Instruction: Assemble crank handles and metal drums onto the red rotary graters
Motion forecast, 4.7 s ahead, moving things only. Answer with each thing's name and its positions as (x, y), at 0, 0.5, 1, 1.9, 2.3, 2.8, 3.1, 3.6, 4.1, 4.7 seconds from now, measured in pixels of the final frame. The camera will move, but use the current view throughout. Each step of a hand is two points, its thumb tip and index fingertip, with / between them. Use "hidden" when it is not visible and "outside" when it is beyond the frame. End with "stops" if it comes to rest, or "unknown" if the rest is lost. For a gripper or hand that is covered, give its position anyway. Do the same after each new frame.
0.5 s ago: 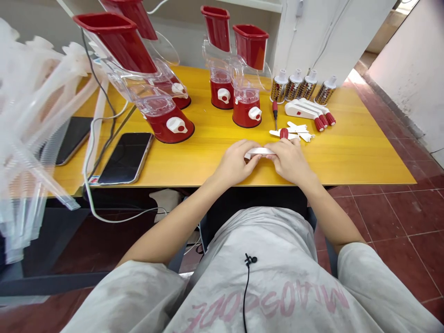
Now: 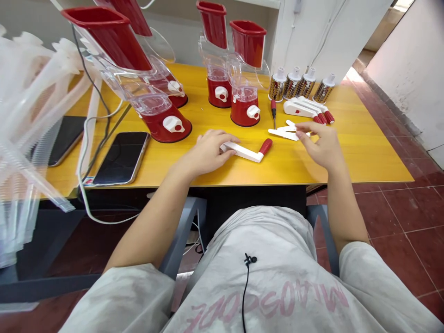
white crank handle with red grip: (244, 152) (216, 140) (207, 142) stops
white crank handle with red grip: (300, 110) (300, 110) (300, 110) (301, 111) (287, 105) (256, 120) (263, 117) (256, 116) (258, 121) (259, 122)
flat white plastic handle cover: (283, 134) (283, 134) (275, 146) (272, 145) (268, 112) (264, 108) (291, 108) (284, 110) (269, 120) (266, 120)
left hand: (234, 150)/(238, 145) (231, 144)/(229, 130) (266, 153)/(271, 135) (268, 146)/(262, 155) (262, 124)/(263, 125) (258, 119)/(260, 121) (270, 133)/(247, 102) (260, 125)/(246, 107) (268, 131)/(257, 110) (270, 132)/(259, 111)
right hand: (297, 133)/(292, 128) (294, 137)/(290, 129) (285, 150)/(282, 147) (304, 116)/(304, 111) (280, 110)/(290, 106) (263, 114)/(263, 121) (298, 89)/(287, 101) (287, 98)/(273, 97) (262, 129)/(261, 116) (264, 133)/(258, 116)

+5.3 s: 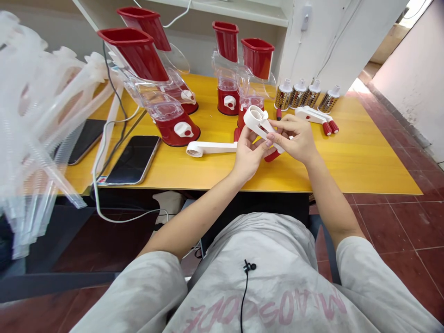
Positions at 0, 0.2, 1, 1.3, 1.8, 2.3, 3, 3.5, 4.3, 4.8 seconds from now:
flat white plastic handle cover: (269, 129) (269, 129) (270, 127) (270, 127) (270, 128) (271, 128) (270, 129) (262, 131) (263, 133) (267, 138)
left hand: (274, 140)/(262, 118) (274, 140)/(262, 117) (272, 142)/(261, 117) (272, 143)/(262, 117) (273, 143)/(262, 115) (274, 144)/(262, 115) (274, 145)/(265, 118) (261, 134)/(261, 121) (261, 134)/(262, 127) (266, 137)/(264, 132)
right hand: (265, 136)/(262, 124) (265, 138)/(262, 124) (265, 137)/(265, 124) (265, 139)/(264, 124) (266, 139)/(266, 123) (267, 139)/(266, 124) (264, 139)/(261, 123) (260, 139)/(254, 123) (261, 143)/(253, 122) (261, 137)/(259, 125)

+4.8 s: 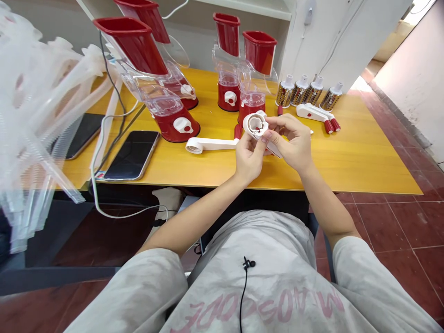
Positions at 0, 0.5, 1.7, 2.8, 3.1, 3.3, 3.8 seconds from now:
flat white plastic handle cover: (268, 135) (267, 135) (273, 143) (277, 137) stops
left hand: (268, 134)/(266, 129) (267, 137)/(266, 128) (272, 147)/(275, 125) (281, 154)/(265, 117) (279, 153)/(264, 117) (278, 151)/(263, 116) (276, 150)/(261, 115)
right hand: (263, 134)/(261, 122) (266, 134)/(260, 122) (271, 138)/(269, 132) (268, 142)/(272, 125) (268, 142)/(270, 124) (269, 142)/(270, 123) (270, 142)/(270, 120)

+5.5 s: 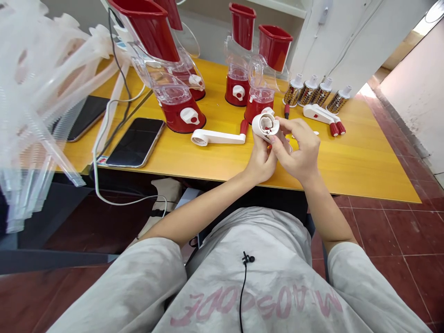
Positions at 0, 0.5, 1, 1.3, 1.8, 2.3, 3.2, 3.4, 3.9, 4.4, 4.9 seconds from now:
white crank handle with red grip: (272, 131) (271, 133) (272, 131) (270, 127) (266, 128) (265, 128) stops
flat white plastic handle cover: (277, 132) (277, 135) (276, 133) (274, 127) (272, 127) (270, 127) (267, 127) (267, 126) (265, 126) (266, 131) (265, 132)
left hand: (280, 143)/(269, 114) (279, 146)/(269, 115) (284, 145)/(273, 116) (282, 137)/(270, 110) (273, 122)/(265, 113) (274, 120)/(264, 120) (272, 119)/(263, 114) (268, 116)/(264, 109) (271, 116)/(266, 112) (274, 124)/(265, 107) (281, 129)/(270, 110)
right hand: (273, 138)/(271, 122) (271, 140)/(268, 125) (269, 137)/(267, 121) (277, 135)/(273, 119) (286, 147)/(281, 134) (285, 144)/(279, 136) (283, 141)/(275, 135) (283, 141)/(278, 133) (279, 144)/(273, 137) (278, 140)/(281, 135) (275, 145)/(275, 138)

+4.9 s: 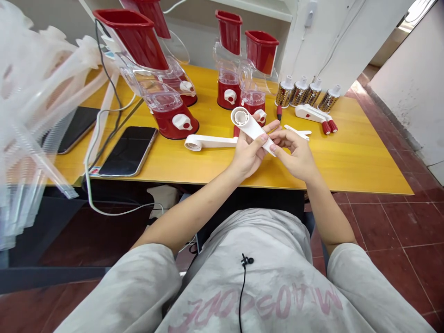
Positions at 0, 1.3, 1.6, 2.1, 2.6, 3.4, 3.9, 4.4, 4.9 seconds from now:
white crank handle with red grip: (255, 130) (263, 131) (237, 154) (223, 164) (219, 159) (209, 150) (205, 150) stops
white crank handle with red grip: (312, 114) (312, 114) (312, 114) (312, 114) (312, 114) (312, 114) (312, 115) (312, 116) (294, 135)
flat white plastic handle cover: (259, 134) (267, 134) (242, 154) (227, 163) (222, 158) (213, 152) (208, 153) stops
flat white plastic handle cover: (300, 133) (300, 133) (300, 133) (300, 133) (300, 133) (294, 134) (343, 115) (344, 114) (349, 113)
left hand: (272, 131)/(261, 112) (272, 131)/(261, 114) (241, 163)/(230, 144) (226, 165)/(224, 163) (221, 162)/(219, 158) (229, 152)/(229, 131) unknown
right hand: (267, 146)/(267, 139) (275, 144)/(275, 133) (252, 162)/(243, 149) (229, 166)/(230, 164) (225, 162)/(225, 157) (296, 143)/(297, 136) (359, 103)/(355, 106) (356, 106)/(352, 105) (346, 98)/(348, 85)

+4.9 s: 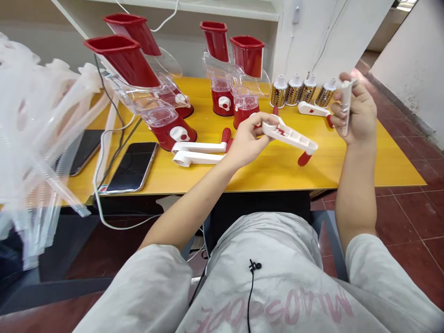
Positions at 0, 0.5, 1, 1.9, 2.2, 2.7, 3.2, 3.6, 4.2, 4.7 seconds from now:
white crank handle with red grip: (289, 136) (274, 151) (272, 156) (269, 158) (269, 159) (270, 159) (269, 160) (269, 160) (266, 154) (262, 154)
flat white plastic handle cover: (345, 107) (285, 136) (275, 154) (271, 157) (271, 159) (272, 159) (270, 160) (271, 159) (268, 154) (266, 152)
left hand: (280, 136)/(278, 125) (270, 157)/(261, 130) (272, 171)/(262, 142) (271, 170)/(263, 146) (271, 172)/(262, 147) (270, 173)/(261, 148) (270, 174)/(260, 152) (270, 169)/(261, 150) (263, 164)/(254, 137) (268, 166)/(255, 145)
right hand: (341, 92)/(342, 78) (280, 150)/(278, 126) (272, 162)/(265, 152) (267, 165)/(263, 156) (267, 167)/(263, 158) (267, 168)/(264, 160) (269, 167)/(263, 164) (269, 165)/(262, 163) (275, 161)/(270, 145) (271, 162)/(278, 161)

